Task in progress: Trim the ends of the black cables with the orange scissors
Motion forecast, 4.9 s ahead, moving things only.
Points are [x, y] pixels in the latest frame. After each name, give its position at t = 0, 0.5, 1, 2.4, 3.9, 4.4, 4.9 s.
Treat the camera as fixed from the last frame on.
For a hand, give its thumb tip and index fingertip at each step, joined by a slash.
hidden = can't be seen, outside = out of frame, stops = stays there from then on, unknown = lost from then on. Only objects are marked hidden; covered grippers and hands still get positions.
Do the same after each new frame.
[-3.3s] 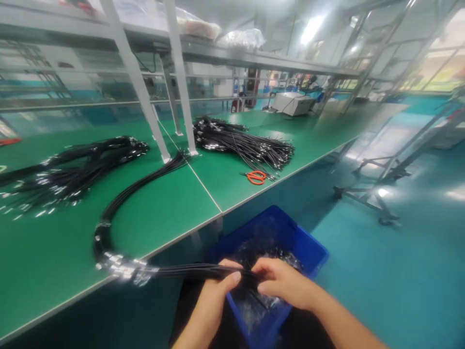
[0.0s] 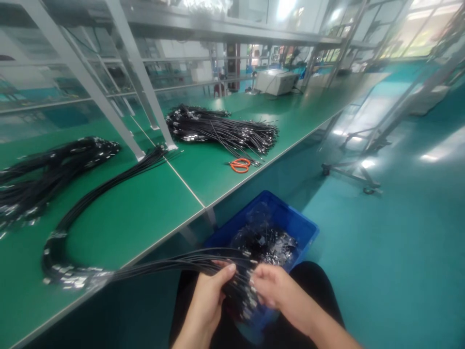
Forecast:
left hand: [237, 265]/[231, 264] [232, 256]/[224, 260] [233, 252]/[224, 256] [230, 248]/[222, 253] [230, 249]/[228, 246] [232, 266]/[231, 257] [234, 255]/[235, 256]
right hand: [249, 280]/[256, 288] [260, 284]/[264, 294] [263, 280]/[265, 294] [257, 290]/[265, 307] [240, 249]/[246, 253] [243, 245]/[238, 242] [238, 261]/[235, 249]

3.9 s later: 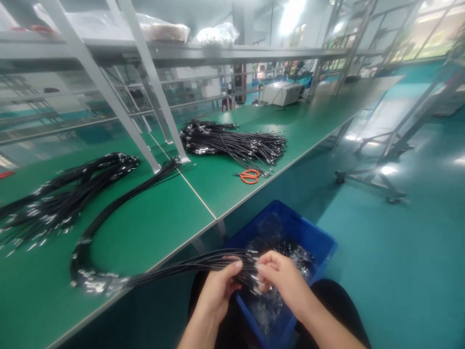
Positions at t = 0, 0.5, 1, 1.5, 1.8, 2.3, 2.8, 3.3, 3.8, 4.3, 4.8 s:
bundle of black cables with white labels: [98, 282] [95, 285] [104, 287] [120, 285] [109, 276] [140, 255] [139, 260] [133, 264] stops
left hand: [242, 261]/[239, 259] [244, 280]/[243, 270] [246, 268]/[247, 269] [202, 272]/[204, 250] [168, 255]/[167, 253] [197, 224]/[194, 222] [205, 214]/[203, 211] [203, 215]/[203, 212] [212, 220]/[212, 218] [205, 212]/[204, 208] [200, 210]/[198, 208]
right hand: [252, 262]/[258, 267] [255, 257]/[250, 255] [251, 275]/[247, 262] unknown

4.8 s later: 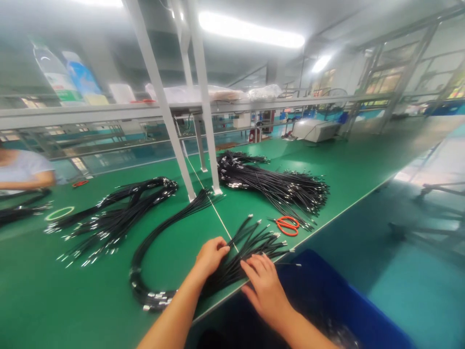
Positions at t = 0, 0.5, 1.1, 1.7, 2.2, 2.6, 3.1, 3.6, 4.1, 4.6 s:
bundle of black cables with white labels: [157, 300] [154, 300] [162, 302] [160, 297] [158, 297] [160, 296] [166, 297] [170, 302] [165, 302] [161, 304]
left hand: [228, 249]/[225, 245] [231, 246]/[229, 241] [237, 275]/[242, 273] [223, 269]/[226, 256] [222, 260]/[222, 261] [222, 254]/[217, 255] [225, 253]/[222, 258] [229, 250]/[224, 251] [232, 254]/[229, 254] [213, 251]/[216, 258]
right hand: [248, 281]/[239, 263] [239, 272]/[237, 254] [278, 279]/[271, 273] [253, 249]/[251, 243] [240, 273]/[235, 255] [234, 278]/[234, 255] [232, 272]/[236, 249] [241, 270]/[243, 247] [246, 275]/[249, 247] [283, 225]/[282, 218]

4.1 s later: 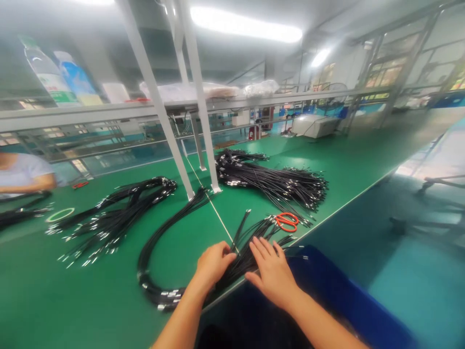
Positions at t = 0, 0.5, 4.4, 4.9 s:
left hand: [232, 250]/[229, 250] [213, 248]/[216, 254] [242, 243]/[238, 238] [239, 237]/[236, 232]
right hand: [245, 271]/[248, 243] [282, 221]/[282, 214] unknown

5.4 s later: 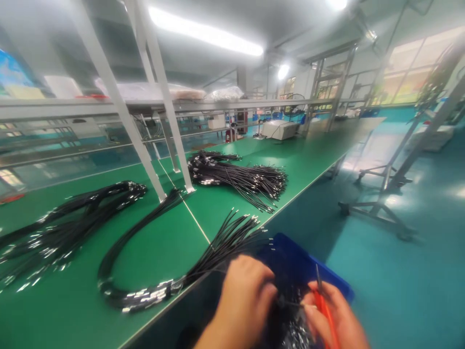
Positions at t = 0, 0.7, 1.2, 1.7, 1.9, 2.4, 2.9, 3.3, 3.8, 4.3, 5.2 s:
orange scissors: hidden [325, 320] [319, 313] [303, 311] [303, 307] [301, 299] [297, 293] [301, 289] [292, 305] [301, 293] [296, 285]
left hand: [263, 276]/[266, 273] [285, 308]/[293, 317] [285, 308]/[292, 323] [282, 300]/[281, 311] [281, 296]/[281, 311] [268, 279]/[268, 284] [265, 288]/[273, 285] [274, 293]/[271, 303] [273, 292]/[266, 301] stops

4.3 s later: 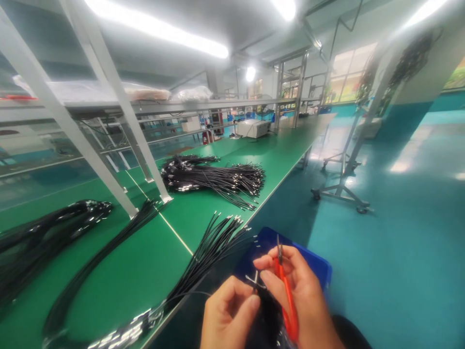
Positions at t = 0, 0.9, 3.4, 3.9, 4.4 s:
orange scissors: [285, 286] [279, 279] hidden [271, 317] [290, 300]
single black cable: [190, 292] [190, 291] [197, 286] [201, 285] [202, 286]
left hand: [262, 295]/[256, 305] [261, 295]/[255, 305] [249, 287]/[253, 292] [253, 288]/[260, 298] [258, 289]/[265, 294]

